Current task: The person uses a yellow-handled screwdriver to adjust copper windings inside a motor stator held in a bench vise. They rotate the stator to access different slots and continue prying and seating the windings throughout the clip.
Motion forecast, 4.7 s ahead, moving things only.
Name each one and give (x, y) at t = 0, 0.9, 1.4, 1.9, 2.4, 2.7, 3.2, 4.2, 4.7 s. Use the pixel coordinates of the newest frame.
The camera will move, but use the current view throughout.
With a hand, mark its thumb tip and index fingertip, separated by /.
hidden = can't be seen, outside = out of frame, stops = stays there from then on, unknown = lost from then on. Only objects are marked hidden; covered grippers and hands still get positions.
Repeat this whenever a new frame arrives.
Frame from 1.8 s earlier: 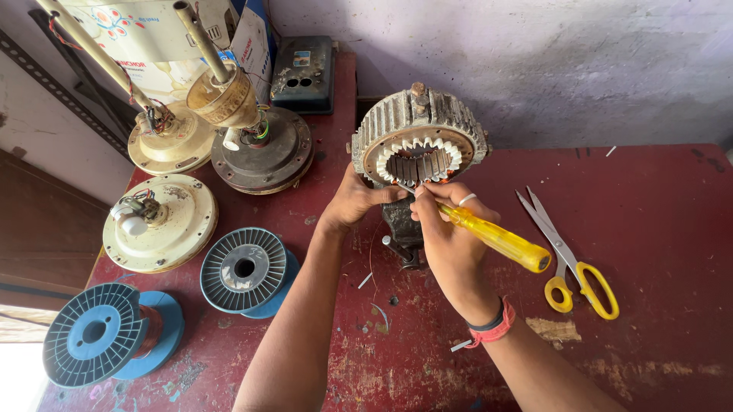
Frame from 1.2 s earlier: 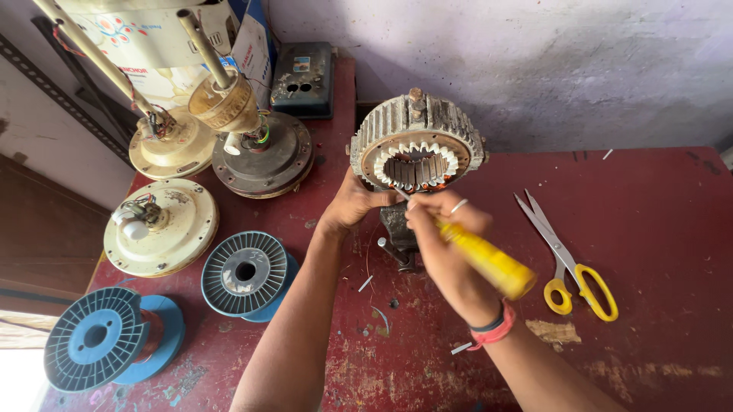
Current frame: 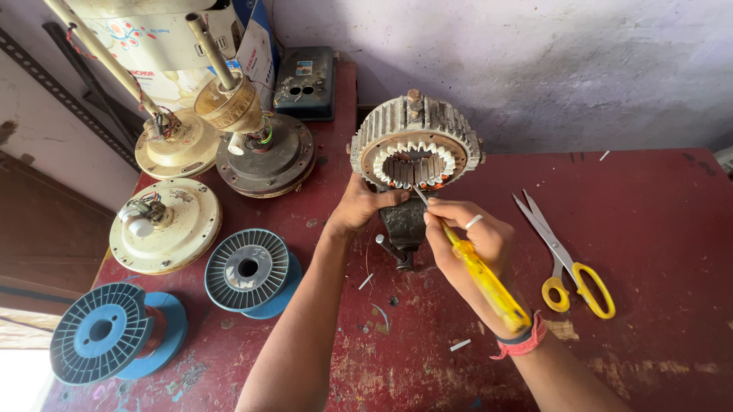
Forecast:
yellow-handled screwdriver: (474, 263) (444, 237) (438, 249) (406, 204) (422, 236) (487, 264) (497, 232) (410, 216) (500, 272)
right hand: (431, 215)/(434, 206) (420, 215)/(425, 211) (420, 220)/(425, 219) (407, 199)/(411, 194) (407, 207)/(412, 200) (426, 217)/(431, 211) (424, 203)/(429, 202) (395, 216)/(400, 213) (451, 231)/(450, 223)

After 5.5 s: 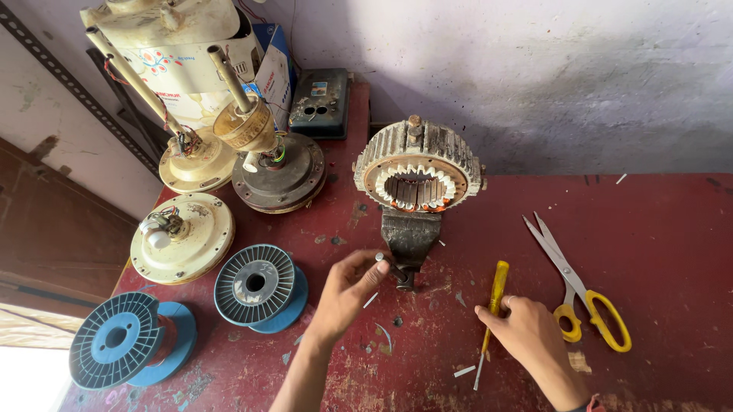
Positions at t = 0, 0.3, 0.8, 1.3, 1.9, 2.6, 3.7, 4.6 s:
yellow-handled screwdriver: (491, 320) (479, 316) (455, 306) stops
thin copper wire strand: hidden hidden (392, 268) (391, 270) (398, 310) (399, 286) (402, 299) (438, 264)
left hand: (388, 266)/(390, 255) (407, 285)/(397, 258) (414, 296)/(395, 252) (416, 303)/(396, 247) (389, 361)/(398, 361) (376, 302)/(363, 265) (337, 291)/(341, 251) (405, 241)/(406, 232)
right hand: (482, 314)/(505, 324) (469, 298)/(500, 316) (416, 249)/(424, 251) (418, 243)/(433, 248) (394, 276)/(395, 272) (422, 310)/(416, 280) (435, 322)/(413, 337) (444, 302)/(433, 318)

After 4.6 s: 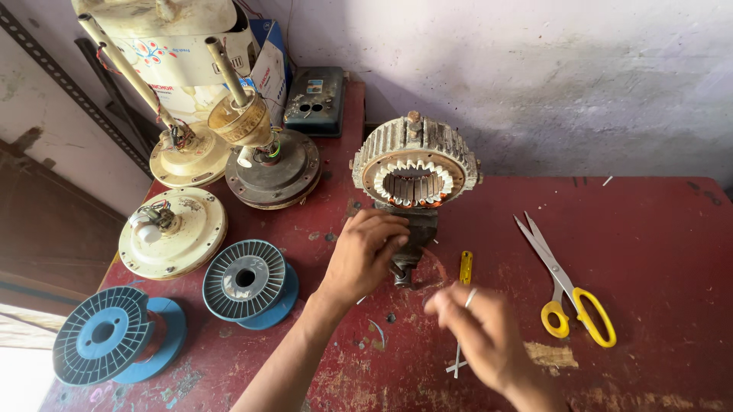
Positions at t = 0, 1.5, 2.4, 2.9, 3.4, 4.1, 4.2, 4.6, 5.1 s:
thin copper wire strand: (436, 261) (413, 181) (413, 192) (414, 210) (417, 219) (419, 227) (419, 229) (418, 233) (413, 237)
left hand: (404, 238)/(405, 229) (375, 111)/(409, 142) (355, 118)/(398, 153) (364, 125)/(397, 142) (371, 139)/(399, 149) (376, 213)/(404, 172) stops
right hand: (443, 299)/(431, 314) (422, 176)/(424, 204) (403, 202)/(399, 217) (408, 231)/(404, 251) (411, 247)/(406, 267) (412, 262)/(407, 283) (411, 266)/(406, 288) (410, 275)/(404, 295) (412, 282)/(415, 300)

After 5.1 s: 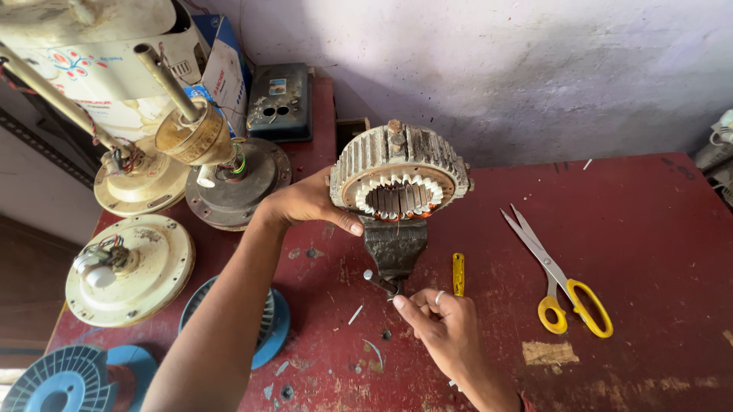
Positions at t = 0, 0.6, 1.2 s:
thin copper wire strand: (400, 250) (403, 268) (401, 227)
left hand: (358, 235)/(380, 175) (390, 222)/(362, 166) (378, 218)/(369, 171)
right hand: (403, 300)/(408, 317) (413, 334)/(418, 352) (417, 266)/(416, 267)

